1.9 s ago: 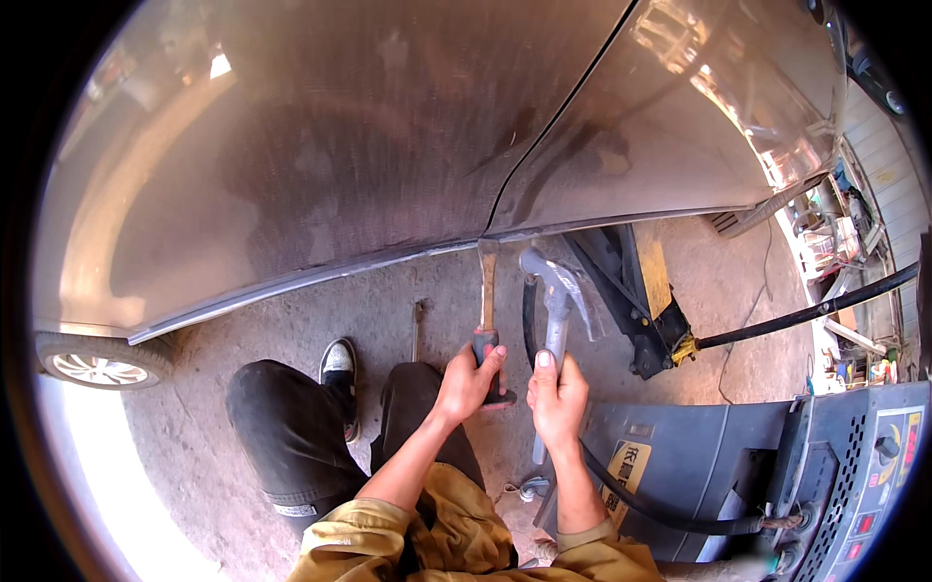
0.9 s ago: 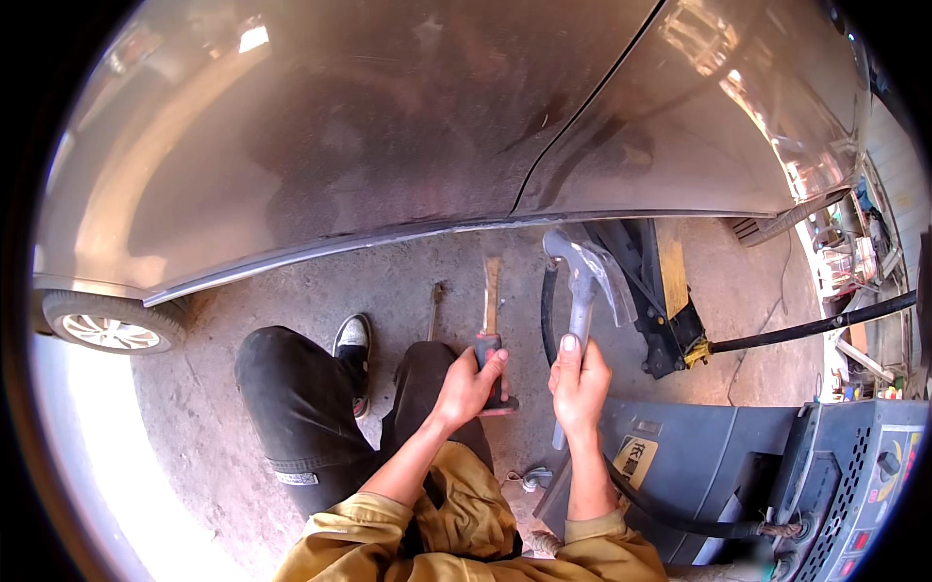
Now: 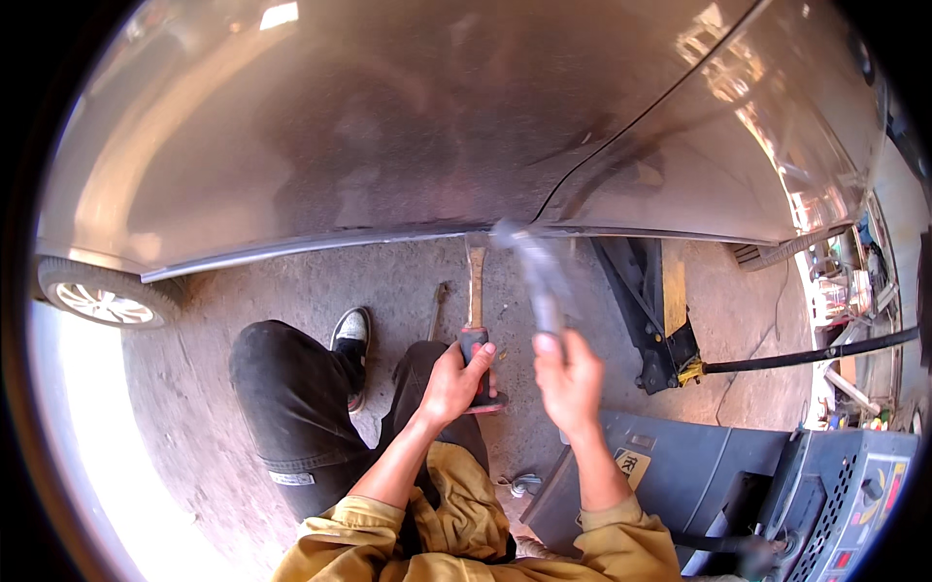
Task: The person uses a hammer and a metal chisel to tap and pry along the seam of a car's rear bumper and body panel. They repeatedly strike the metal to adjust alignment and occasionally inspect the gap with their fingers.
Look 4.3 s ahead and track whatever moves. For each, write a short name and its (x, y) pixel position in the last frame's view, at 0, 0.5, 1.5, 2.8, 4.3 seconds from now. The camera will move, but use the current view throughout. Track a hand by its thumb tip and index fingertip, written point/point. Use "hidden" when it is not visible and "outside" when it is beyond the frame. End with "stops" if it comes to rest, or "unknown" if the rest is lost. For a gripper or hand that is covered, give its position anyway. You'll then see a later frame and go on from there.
steel claw hammer: (546, 310) (546, 325) (513, 320) (536, 320) (762, 398)
flat chisel with black and red handle: (475, 322) (473, 354) (463, 322) (459, 341) (436, 330)
left hand: (492, 344)/(485, 360) (490, 363)/(488, 377) (475, 344)/(473, 360) (474, 360)/(470, 378) (450, 349)/(448, 369)
right hand: (550, 342)/(548, 351) (537, 348)/(537, 365) (534, 350)/(529, 358) (522, 347)/(521, 366) (763, 427)/(682, 379)

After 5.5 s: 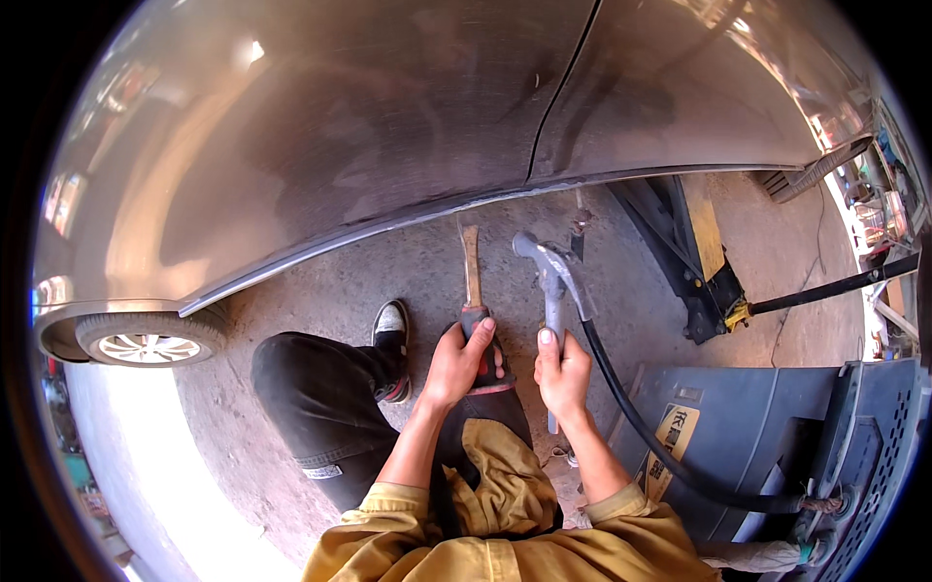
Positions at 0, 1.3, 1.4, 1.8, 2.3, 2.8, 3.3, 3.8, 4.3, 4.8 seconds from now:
steel claw hammer: (555, 306) (575, 297) (602, 277) (552, 278) (560, 259) (547, 271) (551, 331) (570, 344) (603, 288) (542, 300)
flat chisel with black and red handle: (475, 304) (495, 291) (496, 291) (505, 291) (499, 282) (508, 284) (511, 304) (511, 298) (500, 290) (497, 313)
left hand: (491, 320)/(491, 340) (500, 307)/(498, 331) (504, 303)/(503, 328) (513, 301)/(513, 328) (515, 298)/(513, 324) (514, 308)/(513, 330) (507, 311)/(499, 339) (502, 299)/(490, 326) (496, 296)/(490, 322) (501, 313)/(495, 338)
right hand: (541, 332)/(540, 351) (558, 318)/(552, 338) (586, 302)/(574, 320) (545, 292)/(560, 306) (556, 277)/(561, 298) (538, 290)/(551, 305) (544, 345)/(538, 370) (563, 360)/(546, 388) (586, 313)/(575, 323) (537, 318)/(538, 336)

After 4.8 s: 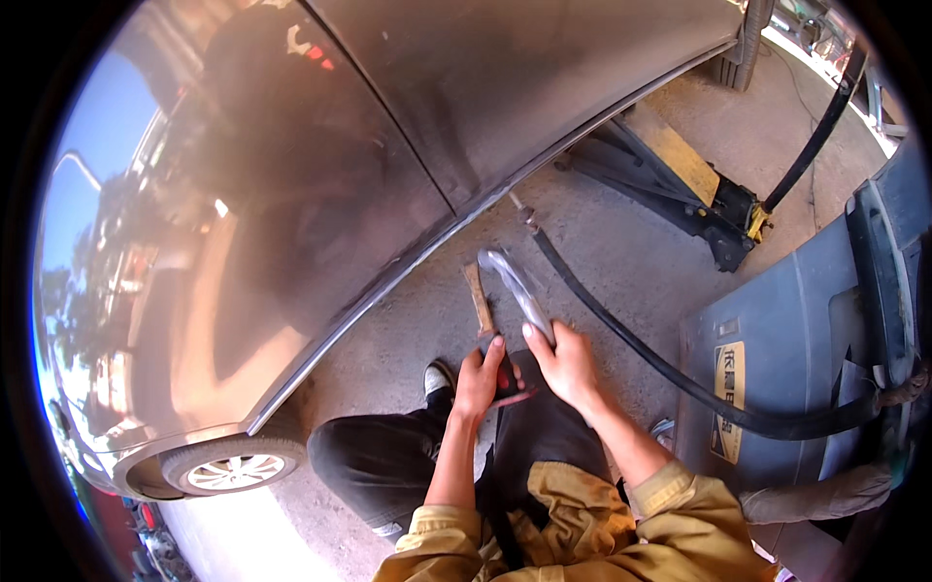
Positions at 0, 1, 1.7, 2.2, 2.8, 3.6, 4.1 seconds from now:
steel claw hammer: (527, 303) (523, 319) (509, 273) (458, 268) (499, 308) (490, 298) (470, 293)
flat chisel with black and red handle: (488, 332) (468, 374) (513, 382) stops
left hand: (499, 331)/(510, 355) (473, 384)/(464, 401) (389, 365)/(391, 359) (354, 350)/(365, 345) (353, 352)/(361, 347) (357, 353)/(364, 349) (361, 353)/(366, 346)
right hand: (526, 321)/(543, 336) (516, 328)/(507, 364) (480, 272)/(473, 298) (441, 269)/(433, 281) (459, 278)/(447, 289) (456, 285)/(450, 300) (435, 288)/(432, 302)

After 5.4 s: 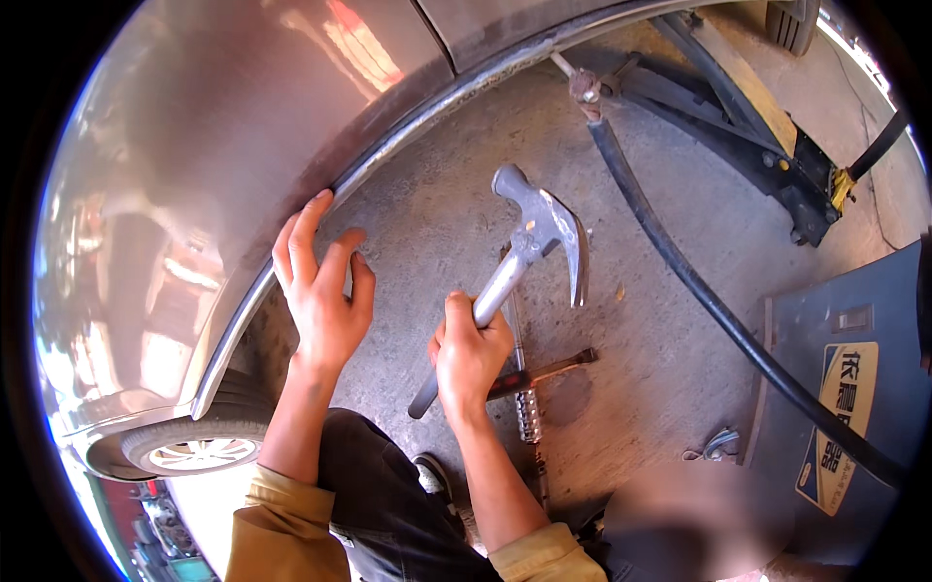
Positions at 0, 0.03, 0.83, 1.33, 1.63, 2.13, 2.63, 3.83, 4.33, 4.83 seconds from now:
steel claw hammer: (504, 279) (503, 279) (494, 279) (492, 280) (496, 282) (491, 280) (519, 284) (589, 287) (618, 297) (612, 269)
flat chisel with black and red handle: (533, 375) (533, 375) (533, 375) (533, 375) (533, 375) (533, 375) (533, 375) (515, 367) (509, 376) (482, 341)
left hand: (349, 262)/(357, 239) (351, 261)/(359, 239) (365, 253)/(368, 230) (365, 254)/(371, 230) (365, 253)/(370, 229) (373, 256)/(376, 234) (438, 229)/(440, 202) (520, 338)/(502, 336) (531, 341)/(505, 339) (530, 324)/(503, 331)
right hand: (457, 292)/(451, 323) (455, 291)/(450, 323) (449, 285)/(444, 316) (446, 289)/(440, 320) (448, 290)/(448, 322) (447, 292)/(442, 321) (468, 296)/(461, 324) (547, 302)/(541, 333) (566, 309)/(569, 338) (567, 288)/(572, 322)

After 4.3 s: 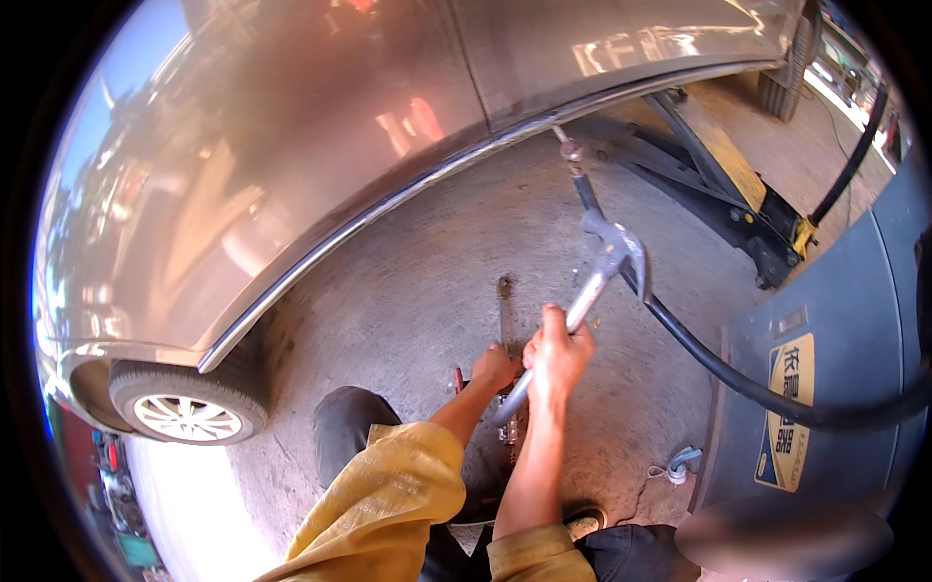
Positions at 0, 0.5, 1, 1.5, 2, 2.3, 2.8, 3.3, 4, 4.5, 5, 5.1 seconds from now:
steel claw hammer: (588, 297) (583, 269) (538, 282) (497, 218) (485, 247) (441, 245) (501, 240) (453, 220) (492, 228) (569, 96) (534, 239) (536, 229)
flat chisel with black and red handle: (498, 378) (488, 329) (404, 329) (448, 306) (450, 301) (456, 297) (477, 315) (431, 302) (449, 305) (462, 290) (473, 294) (470, 288)
left hand: (519, 357)/(497, 355) (521, 327)/(497, 336) (412, 319)/(424, 336) (420, 301)/(433, 312) (425, 291)/(437, 301) (436, 289)/(445, 300) (450, 307)/(457, 317) (416, 294)/(429, 305) (435, 294)/(446, 304) (448, 278)/(457, 293) (458, 286)/(467, 296) (457, 278)/(466, 290)
right hand: (549, 304)/(550, 325) (550, 282)/(552, 307) (494, 301)/(512, 335) (454, 258)/(499, 261) (465, 287)/(508, 304) (435, 272)/(471, 285) (473, 281)/(503, 279) (431, 259)/(474, 277) (474, 270)/(509, 294) unknown

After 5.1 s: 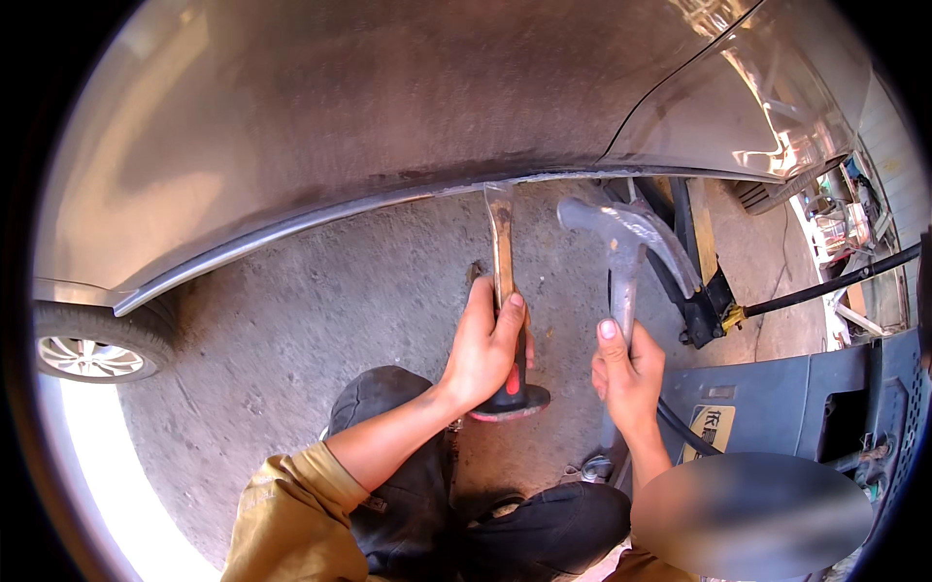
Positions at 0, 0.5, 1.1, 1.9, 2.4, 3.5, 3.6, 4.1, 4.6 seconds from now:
steel claw hammer: (623, 291) (767, 340) (728, 271) (673, 266) (706, 269) (836, 358) (657, 248) (730, 256) (628, 242)
flat chisel with black and red handle: (505, 298) (514, 291) (528, 293) (545, 295) (528, 293) (563, 282) stops
right hand: (605, 321)/(600, 348) (722, 326)/(677, 327) (708, 296)/(686, 321) (655, 290)/(649, 318) (658, 287)/(649, 296) (842, 343)/(792, 323) (685, 283)/(669, 297) (714, 275)/(694, 303) (623, 268)/(629, 285)

